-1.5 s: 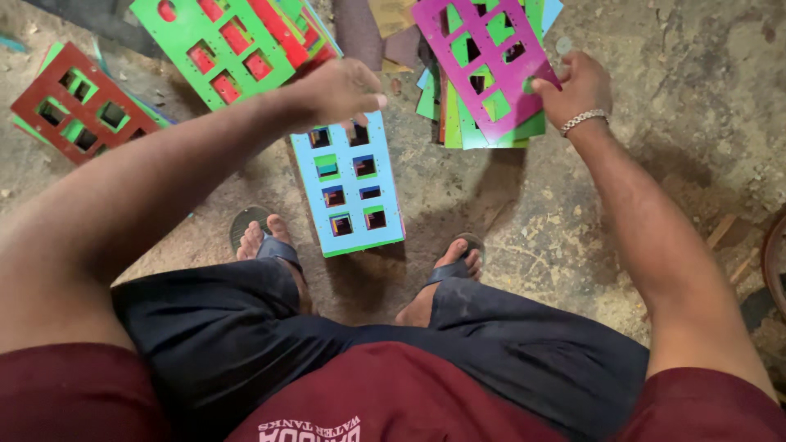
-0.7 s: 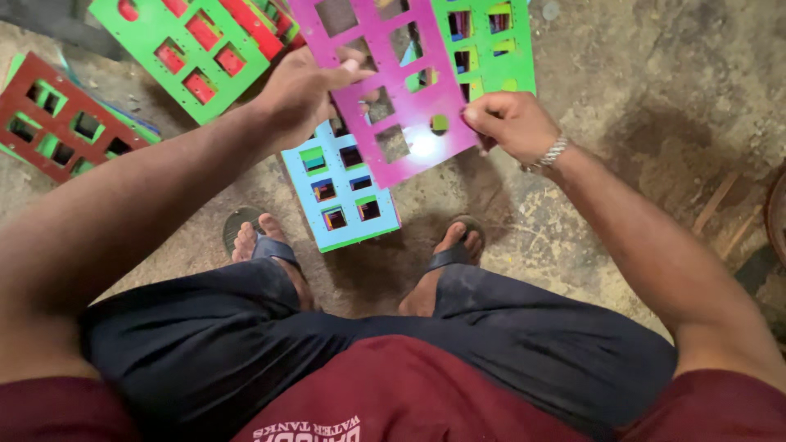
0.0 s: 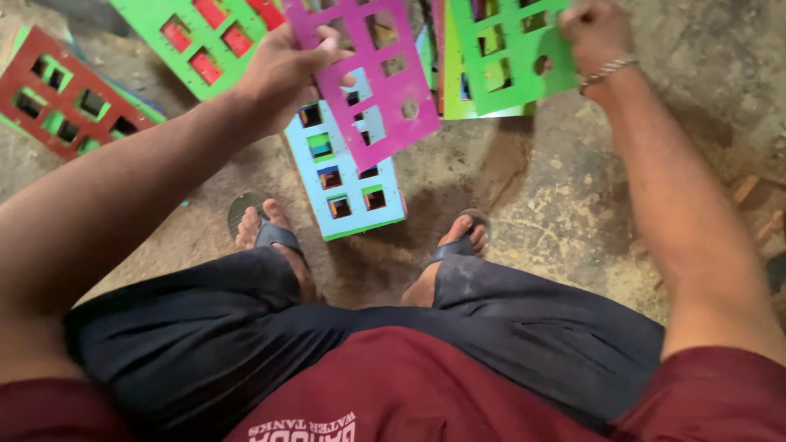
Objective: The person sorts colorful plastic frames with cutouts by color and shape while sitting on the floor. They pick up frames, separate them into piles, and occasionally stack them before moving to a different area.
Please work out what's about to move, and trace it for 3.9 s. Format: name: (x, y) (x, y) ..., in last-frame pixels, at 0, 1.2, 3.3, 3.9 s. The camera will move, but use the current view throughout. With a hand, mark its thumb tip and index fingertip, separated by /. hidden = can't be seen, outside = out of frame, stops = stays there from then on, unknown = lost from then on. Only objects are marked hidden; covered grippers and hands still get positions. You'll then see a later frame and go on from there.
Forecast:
magenta plastic frame: (362, 68) hidden (377, 116) hidden
green plastic frame: (513, 34) (394, 90) hidden hidden
lime green plastic frame: (473, 80) (484, 55) hidden hidden
stack of multicolored plastic frames: hidden hidden (382, 92) (373, 75)
left hand: (333, 40)/(337, 44) (377, 31)/(380, 46) (393, 22)/(391, 26) (385, 38)/(383, 43)
right hand: (558, 14)/(561, 19) (520, 40)/(538, 48) unknown

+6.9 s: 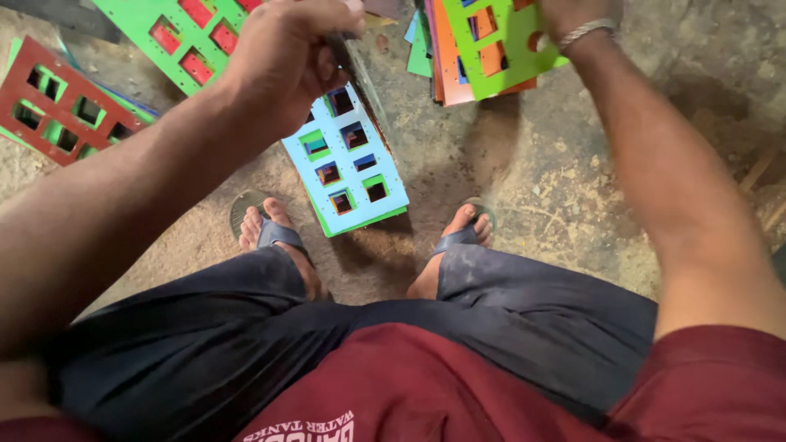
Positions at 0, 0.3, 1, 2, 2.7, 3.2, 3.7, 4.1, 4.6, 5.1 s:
stack of multicolored plastic frames: (366, 80) (372, 78) (357, 58) (377, 82) (369, 80) (368, 80) (375, 81) (375, 73) (376, 84) (374, 75)
lime green plastic frame: hidden (531, 28) (391, 79) hidden hidden hidden hidden hidden hidden hidden
orange plastic frame: (473, 61) (473, 61) (473, 61) (500, 38) (376, 85) (374, 83) hidden hidden hidden hidden
red plastic frame: hidden hidden hidden (458, 45) (480, 39) (467, 45) (449, 54) (405, 77) (398, 88) (385, 83)
blue plastic frame: hidden hidden hidden hidden hidden hidden hidden (508, 26) (493, 31) (527, 27)
left hand: (353, 18)/(339, 24) (376, 10)/(369, 13) (367, 51)/(372, 29) (380, 12)/(376, 20) (355, 8)/(336, 16) (353, 18)/(333, 28) (364, 21)/(362, 22) (365, 21)/(368, 20) (371, 33)/(365, 33) (363, 1)/(358, 36)

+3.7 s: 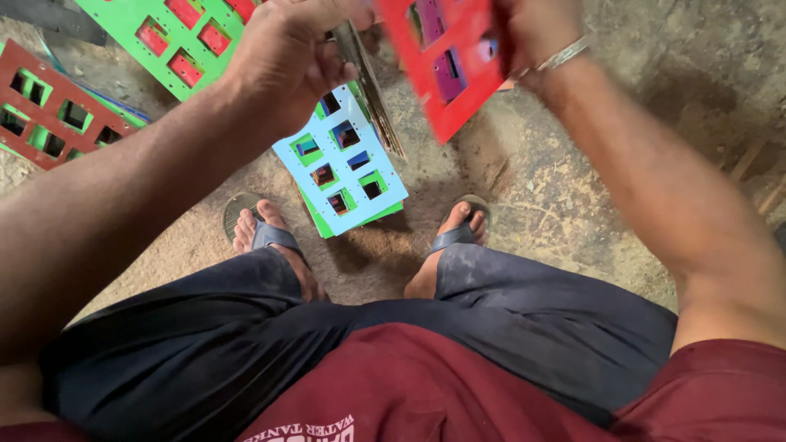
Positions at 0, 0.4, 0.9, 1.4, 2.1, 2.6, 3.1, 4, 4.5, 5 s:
stack of multicolored plastic frames: (368, 80) (369, 72) (370, 83) (367, 74) (375, 89) (365, 90) (367, 81) (288, 74) (276, 82) (283, 85)
red plastic frame: (442, 52) (399, 75) (394, 86) (379, 82) hidden hidden hidden hidden hidden hidden
blue plastic frame: hidden (500, 22) (484, 28) (518, 23) (396, 97) (378, 96) hidden hidden hidden hidden
magenta plastic frame: hidden hidden (455, 48) (455, 48) (455, 48) (474, 29) (447, 40) (349, 81) (326, 67) (326, 88)
red plastic frame: hidden hidden hidden hidden hidden hidden (453, 44) (458, 41) (465, 30) hidden
left hand: (357, 20)/(354, 21) (357, 20)/(361, 18) (363, 31)/(358, 32) outside/(350, 35) (366, 13)/(363, 47) (368, 32)/(363, 41) (364, 11)/(366, 19) (252, 58)/(273, 50) (277, 96)/(275, 87) (295, 86)/(290, 78)
right hand: outside (430, 31)/(430, 35) outside outside (436, 51)/(435, 51) (498, 1)/(518, 5) unknown

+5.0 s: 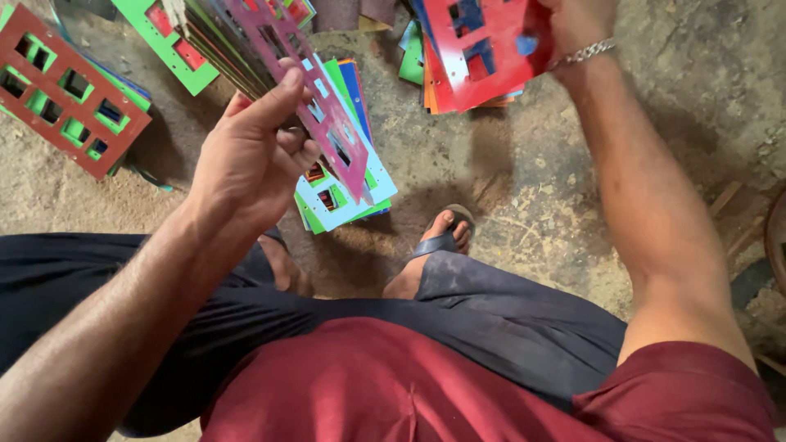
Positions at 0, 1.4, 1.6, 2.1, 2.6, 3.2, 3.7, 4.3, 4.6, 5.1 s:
stack of multicolored plastic frames: (280, 80) (534, 183) (537, 179) (651, 183) (638, 197) (637, 157) (592, 161) (591, 146) stops
magenta plastic frame: (301, 88) (548, 136) (569, 153) hidden hidden hidden hidden hidden hidden hidden
red plastic frame: hidden (481, 183) (485, 180) (559, 193) (566, 183) (573, 172) (564, 163) (575, 153) stops
blue plastic frame: hidden (493, 49) (493, 49) (493, 49) (493, 49) (493, 49) (492, 49) (483, 55) (541, 106) (585, 153)
red plastic frame: hidden hidden hidden hidden hidden hidden hidden hidden (446, 48) (468, 54)
left hand: (290, 82)/(287, 74) (453, 180)/(456, 181) (462, 181)/(469, 169) (490, 187)/(508, 125) (487, 208)/(527, 155) (534, 178)/(514, 137) (461, 76)/(426, 60) (430, 55)/(414, 53) (473, 129)/(465, 116) (435, 40)/(403, 27)

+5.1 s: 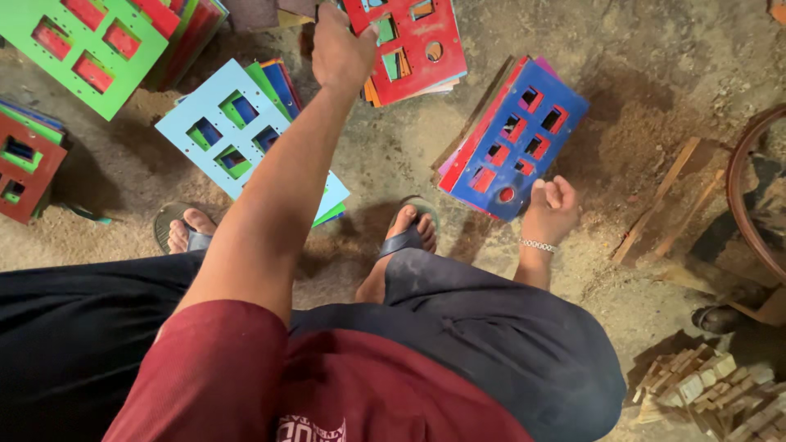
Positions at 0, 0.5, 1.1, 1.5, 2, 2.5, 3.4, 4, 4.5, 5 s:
red plastic frame: (408, 37) (394, 49) (478, 98) (545, 109) (501, 126) (501, 126) (501, 126) hidden hidden hidden
dark green plastic frame: hidden hidden hidden (458, 76) (482, 87) (520, 149) (520, 149) (520, 149) (520, 149) hidden
light blue plastic frame: hidden (395, 32) (395, 32) (395, 32) (395, 32) (409, 34) (399, 36) (518, 120) (518, 143) (518, 143)
orange plastic frame: hidden hidden hidden hidden hidden hidden hidden (403, 32) (402, 35) (493, 65)
left hand: (376, 24)/(341, 13) (373, 55)/(372, 43) (438, 122)/(427, 109) (415, 97)/(412, 82) (426, 104)/(420, 89) (380, 47)/(346, 41) (366, 26)/(342, 30) (459, 137)/(452, 127) (374, 64)/(348, 60) (439, 126)/(438, 108)
right hand: (538, 184)/(551, 179) (518, 147)/(533, 137) (502, 120)/(513, 109) (570, 147)/(573, 139) (532, 150)/(542, 138) (559, 173)/(579, 163) (507, 161)/(516, 150) (546, 157)/(548, 144) (546, 168)/(571, 157) (590, 152)/(609, 142)

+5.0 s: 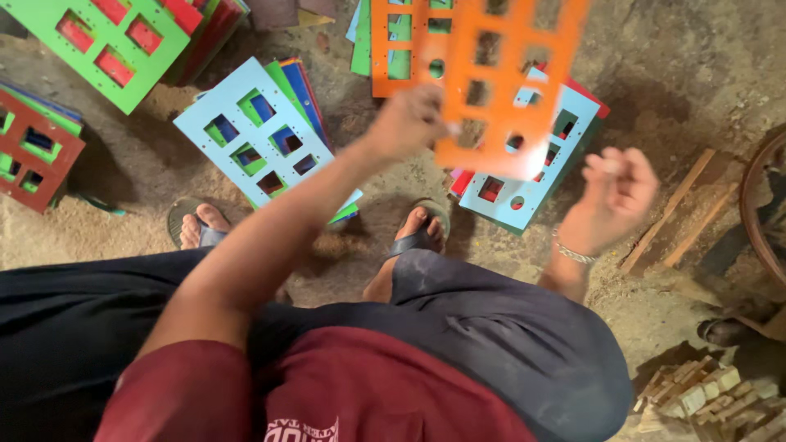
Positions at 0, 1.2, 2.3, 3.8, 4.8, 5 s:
orange plastic frame: (510, 71) (542, 162) stops
orange plastic frame: (411, 37) (529, 106) (545, 150) stops
dark purple plastic frame: hidden (413, 35) (523, 108) (535, 78) stops
dark purple plastic frame: hidden hidden (408, 37) (498, 135) (466, 171) (466, 171)
green plastic frame: hidden hidden (357, 41) (404, 35) (508, 120) (509, 120)
left hand: (451, 129)/(451, 111) (470, 141)/(458, 125) (463, 147)/(451, 128) (391, 74)/(368, 53) (407, 69)/(388, 44) (399, 40)/(372, 1)
right hand: (603, 162)/(623, 152) (582, 168)/(610, 156) (551, 172)/(586, 158) (490, 185)/(530, 151) (507, 178)/(564, 165) (498, 179)/(560, 162)

